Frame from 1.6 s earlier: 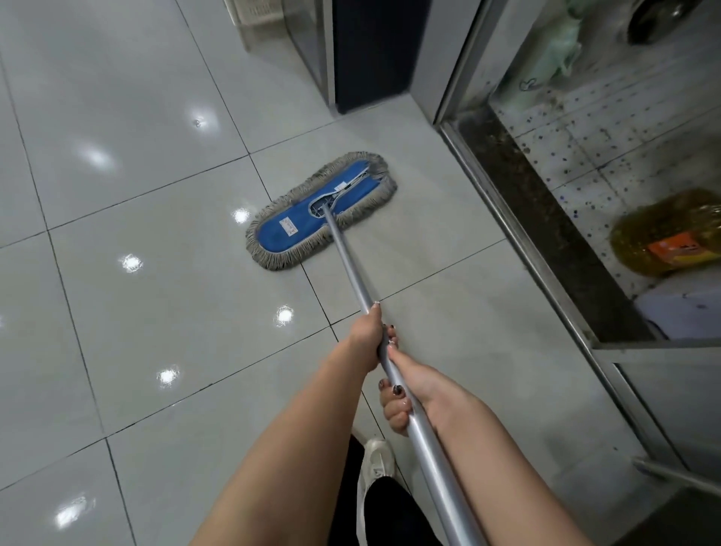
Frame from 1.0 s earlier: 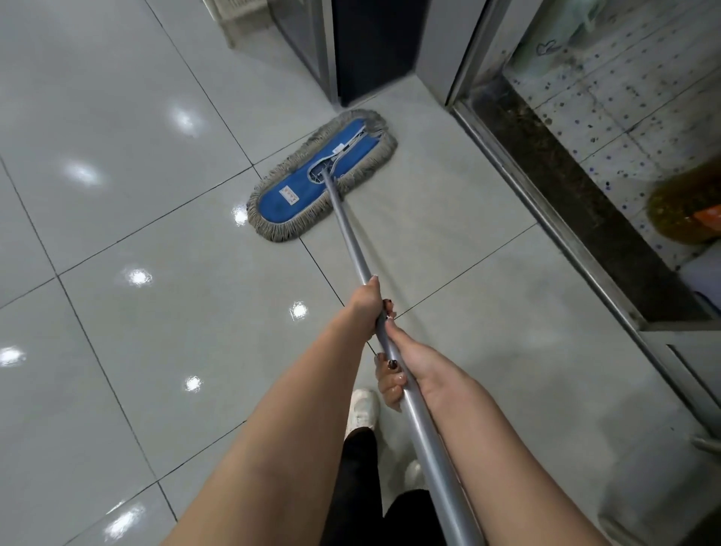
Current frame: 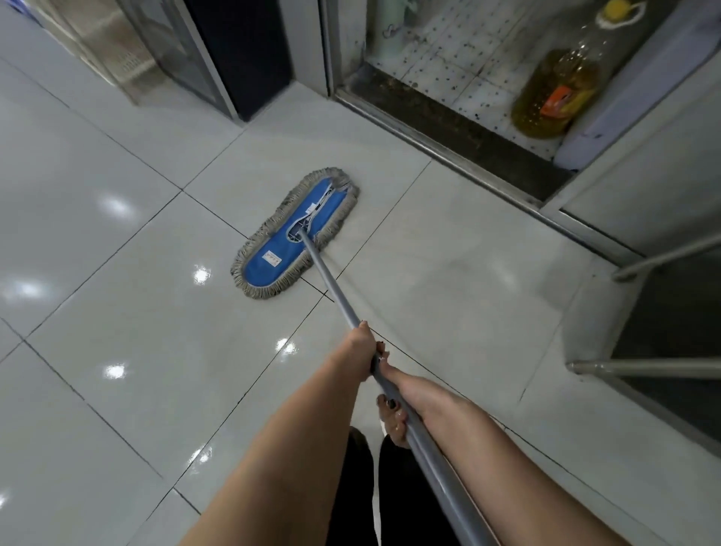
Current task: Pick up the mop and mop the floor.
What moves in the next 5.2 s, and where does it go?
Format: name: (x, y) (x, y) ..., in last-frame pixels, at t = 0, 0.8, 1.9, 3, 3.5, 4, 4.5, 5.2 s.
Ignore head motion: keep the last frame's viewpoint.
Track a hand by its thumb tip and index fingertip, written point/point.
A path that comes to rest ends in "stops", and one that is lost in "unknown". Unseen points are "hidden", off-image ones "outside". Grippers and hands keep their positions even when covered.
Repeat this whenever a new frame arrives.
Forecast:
blue flat mop with gray pole: (314, 254) (282, 525) outside outside outside outside outside outside
left hand: (369, 321)/(374, 338) outside outside outside outside outside outside outside
right hand: (369, 357)/(380, 402) outside outside outside outside unknown

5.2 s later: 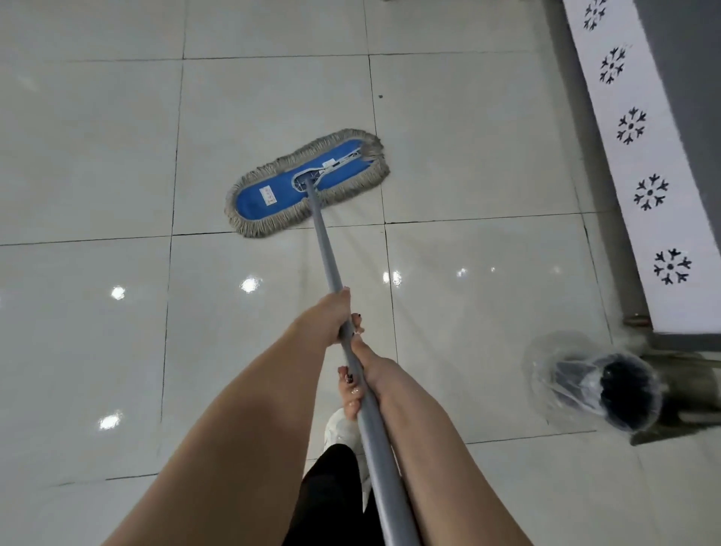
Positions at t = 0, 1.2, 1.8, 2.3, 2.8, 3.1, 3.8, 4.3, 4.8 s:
blue flat mop with gray pole: (317, 211) (404, 462) outside outside outside outside outside outside outside
left hand: (346, 288)/(350, 304) (446, 516)/(446, 530) outside outside outside outside outside outside outside
right hand: (348, 332)/(341, 377) outside outside outside outside outside outside outside unknown

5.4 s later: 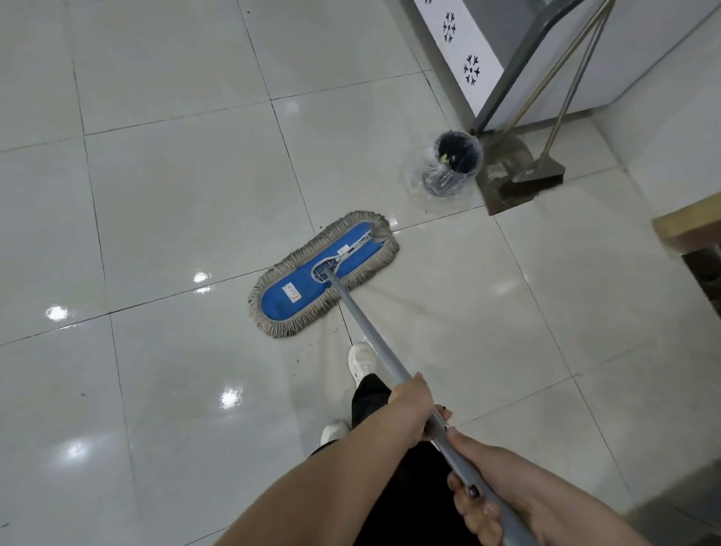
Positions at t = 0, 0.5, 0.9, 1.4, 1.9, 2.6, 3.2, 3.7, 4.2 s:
blue flat mop with gray pole: (345, 296) (335, 169) (336, 141) (342, 231) (338, 292) (330, 153) (295, 88) (309, 79) (305, 73)
left hand: (420, 374)/(429, 394) (386, 238)/(393, 250) (377, 199)/(379, 211) (392, 288)/(397, 303) (398, 347)/(401, 367) (383, 212)/(387, 231) (353, 147)/(357, 160) (359, 132)/(360, 141) (362, 108)/(363, 120)
right hand: (438, 424)/(459, 493) (402, 226)/(407, 254) (387, 184)/(395, 205) (398, 301)/(408, 334) (400, 376)/(408, 427) (381, 209)/(395, 230) (339, 130)/(351, 147) (358, 114)/(358, 118) (358, 79)/(358, 76)

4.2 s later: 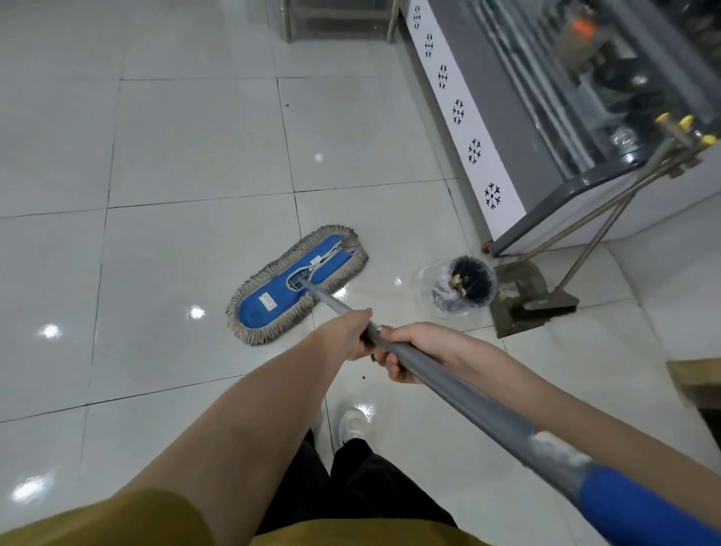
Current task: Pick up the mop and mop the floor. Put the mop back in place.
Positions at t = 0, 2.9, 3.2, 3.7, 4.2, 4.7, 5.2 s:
blue flat mop with gray pole: (322, 296) (280, 329) (251, 302) (185, 238) (256, 198) (319, 166) (307, 97)
left hand: (378, 314)/(377, 330) (275, 308)/(300, 332) (261, 337)/(272, 304) (220, 254)/(232, 239) (276, 218)/(286, 218) (321, 178)/(327, 179) (314, 120)/(319, 145)
right hand: (376, 334)/(375, 344) (287, 297)/(282, 319) (228, 268)/(240, 298) (135, 146)/(164, 206) (199, 134)/(210, 138) (308, 65)/(290, 97) outside/(280, 39)

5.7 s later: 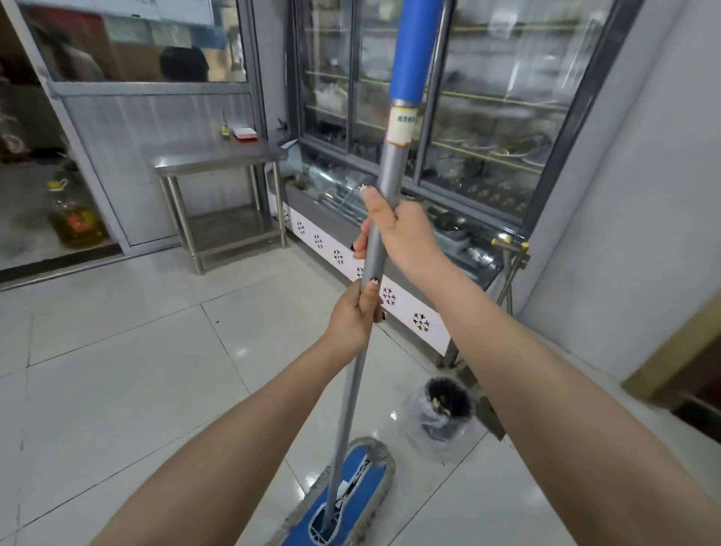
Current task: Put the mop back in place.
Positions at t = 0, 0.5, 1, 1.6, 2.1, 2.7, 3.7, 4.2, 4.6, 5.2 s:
blue flat mop with gray pole: (372, 276) (529, 271) outside outside outside outside outside (658, 195) (654, 190) (635, 198)
left hand: (371, 277)/(377, 302) (552, 276)/(549, 313) outside outside outside outside outside (684, 178)/(692, 185) (697, 156)/(693, 171) (680, 164)/(671, 190)
right hand: (360, 191)/(364, 231) (584, 161)/(563, 220) outside outside outside outside outside (708, 136)/(707, 150) (695, 128)/(693, 142) (667, 154)/(670, 162)

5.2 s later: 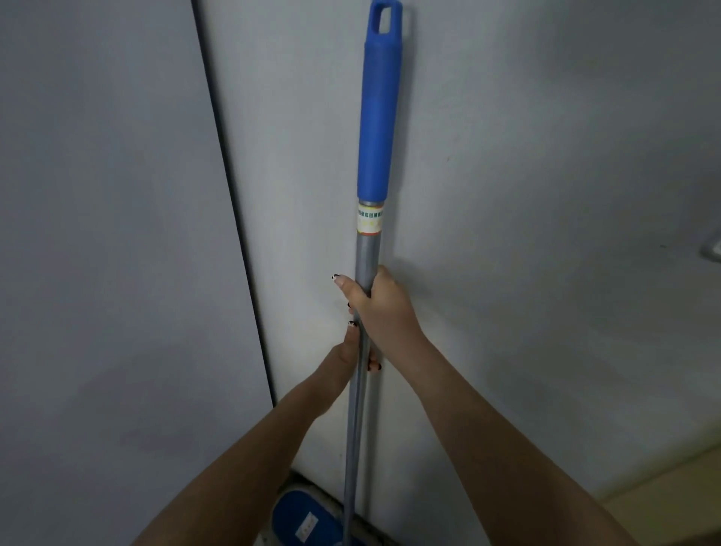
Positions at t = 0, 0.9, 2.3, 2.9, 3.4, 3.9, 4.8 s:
blue flat mop with gray pole: (363, 310) (283, 303) (270, 541) stops
left hand: (361, 324)/(384, 354) (276, 310)/(291, 327) outside unknown
right hand: (336, 273)/(356, 289) (252, 287)/(270, 297) (86, 389)/(102, 349) outside unknown

